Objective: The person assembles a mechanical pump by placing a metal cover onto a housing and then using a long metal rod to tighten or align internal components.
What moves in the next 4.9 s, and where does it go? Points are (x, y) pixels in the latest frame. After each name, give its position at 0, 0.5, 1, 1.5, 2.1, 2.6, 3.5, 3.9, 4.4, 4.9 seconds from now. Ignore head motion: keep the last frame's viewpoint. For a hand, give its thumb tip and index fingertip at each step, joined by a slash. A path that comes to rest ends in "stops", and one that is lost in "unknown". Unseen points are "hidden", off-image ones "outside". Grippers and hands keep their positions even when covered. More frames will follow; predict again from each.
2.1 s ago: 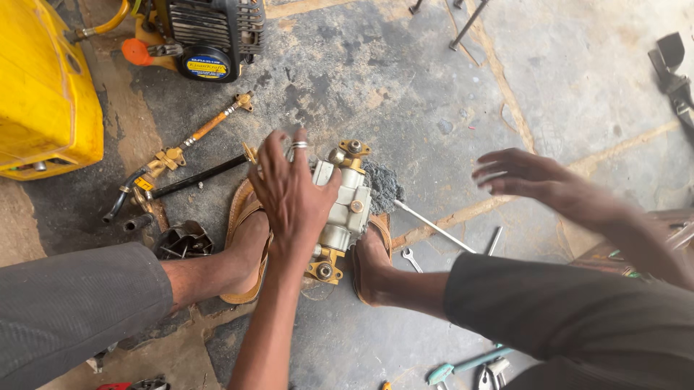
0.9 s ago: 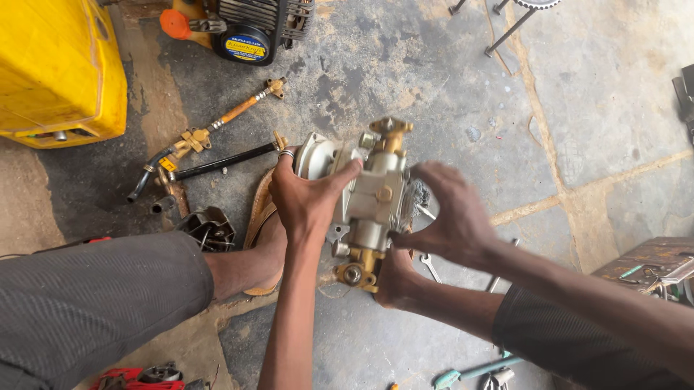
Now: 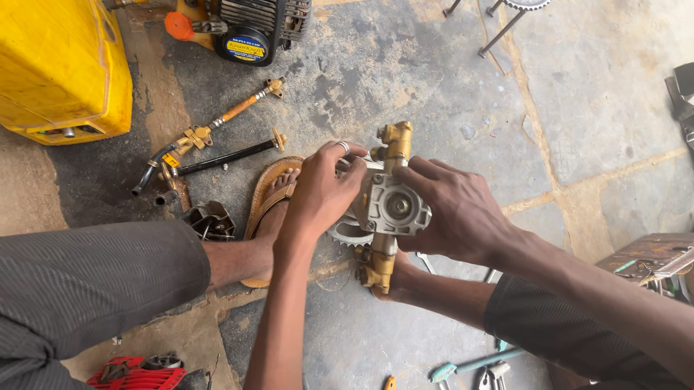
silver pump with brass fittings: (388, 206) (390, 208) (389, 204) (385, 202) (388, 198) stops
left hand: (364, 164)/(362, 156) (395, 250)/(380, 159) (389, 245)/(367, 168) (389, 239)/(363, 167) (394, 236)/(368, 167) (395, 234)/(370, 166) (380, 230)/(366, 163) (386, 230)/(369, 161) (377, 227)/(369, 162) (375, 230)/(369, 163)
right hand: (397, 238)/(394, 184) (392, 241)/(396, 179) (383, 207)/(413, 186) (418, 207)/(438, 215) (423, 211)/(420, 206) (433, 212)/(425, 205) (423, 207)/(427, 203) (433, 206)/(431, 197) (433, 211)/(426, 199) (426, 214)/(427, 202)

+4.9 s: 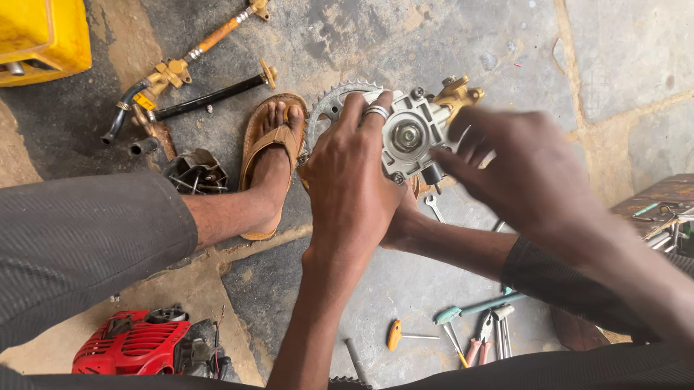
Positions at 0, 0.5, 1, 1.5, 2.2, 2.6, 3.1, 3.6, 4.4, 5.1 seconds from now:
right hand: (449, 160)/(450, 145) (447, 161)/(449, 142) (450, 159)/(449, 150) (442, 161)/(448, 150) (447, 158)/(451, 143) (442, 163)/(445, 140) (493, 102)/(491, 109) (432, 100)/(432, 86) (424, 94)/(423, 78) (429, 100)/(428, 80)

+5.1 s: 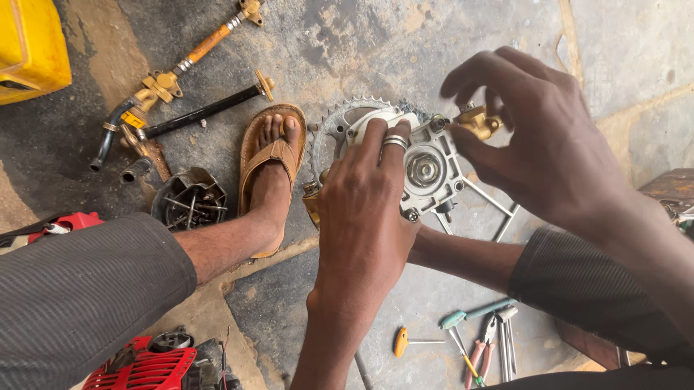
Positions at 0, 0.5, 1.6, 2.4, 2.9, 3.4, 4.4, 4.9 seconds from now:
left hand: (394, 208)/(396, 130) (399, 215)/(393, 134) (397, 215)/(393, 136) (403, 217)/(393, 148) (414, 221)/(393, 131) stops
right hand: (445, 132)/(445, 111) (443, 133)/(440, 121) (446, 133)/(446, 113) (444, 131)/(452, 108) (448, 129)/(449, 112) (439, 130)/(442, 112) (431, 129)/(443, 131) (432, 126)/(437, 121)

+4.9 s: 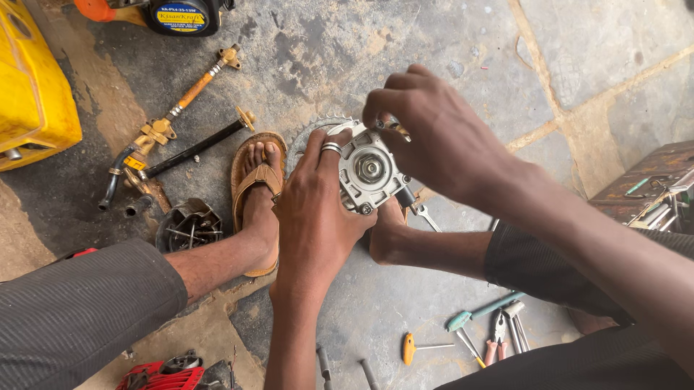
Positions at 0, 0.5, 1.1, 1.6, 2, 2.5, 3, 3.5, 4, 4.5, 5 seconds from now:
silver pump with brass fittings: (368, 168) (368, 169) (348, 190) (349, 186) (346, 186) (351, 177) (355, 174) stops
dark socket-head bolt: (378, 124) (380, 100) hidden hidden hidden hidden hidden hidden hidden hidden hidden
left hand: (372, 213)/(347, 137) (372, 214)/(344, 137) (379, 202)/(287, 117) (381, 209)/(297, 130) (343, 208)/(316, 157) (326, 163)/(321, 156) (336, 158)/(328, 149) (340, 164)/(314, 158) (346, 166)/(325, 147) (340, 168)/(337, 148) (352, 157)/(321, 151)
right hand: (374, 126)/(379, 123) (400, 95)/(395, 97) (328, 160)/(339, 151) (336, 151)/(320, 148) (351, 234)/(312, 141) (380, 209)/(350, 134) (383, 204)/(353, 131) (385, 202)/(354, 130) stops

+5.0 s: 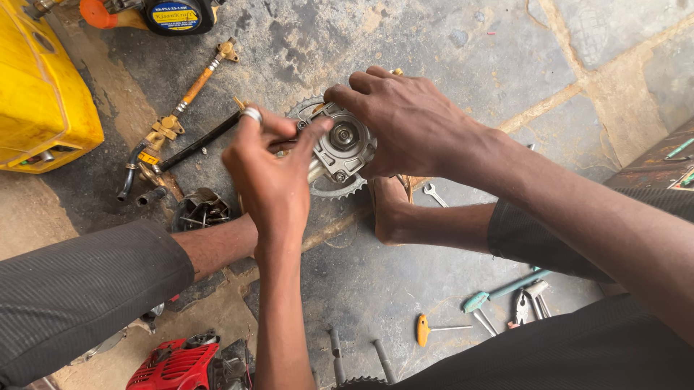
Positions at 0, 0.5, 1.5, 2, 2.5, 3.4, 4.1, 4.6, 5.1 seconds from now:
dark socket-head bolt: (301, 126) (306, 126) (302, 121) (302, 123) (304, 122) (250, 110) hidden hidden hidden
left hand: (322, 120)/(295, 118) (327, 134)/(304, 111) (322, 121)/(304, 113) (324, 125)/(302, 112) (323, 121)/(300, 118) (270, 104)/(259, 88) (348, 184)/(335, 174) (363, 184)/(331, 178) (353, 190)/(328, 179)

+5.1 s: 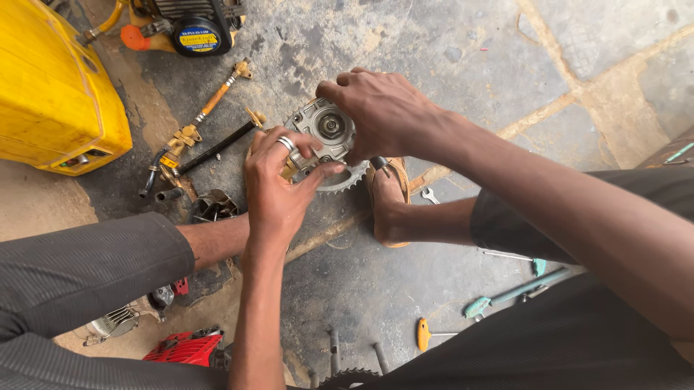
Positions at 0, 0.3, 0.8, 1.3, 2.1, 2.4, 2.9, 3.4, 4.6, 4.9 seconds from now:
left hand: (340, 165)/(318, 154) (330, 170)/(323, 161) (330, 177)/(323, 159) (339, 170)/(317, 154) (336, 165)/(309, 154) (329, 167)/(317, 154) (339, 162)/(311, 150) (330, 171)/(313, 144) (333, 167)/(316, 157) (318, 142)/(297, 144)
right hand: (354, 162)/(331, 101) (351, 163)/(331, 108) (348, 165)/(336, 113) (342, 168)/(334, 110) (339, 168)/(329, 102) (334, 171)/(328, 101) (335, 172)/(326, 99) (338, 169)/(324, 97) (343, 170)/(330, 93) (346, 169)/(331, 94)

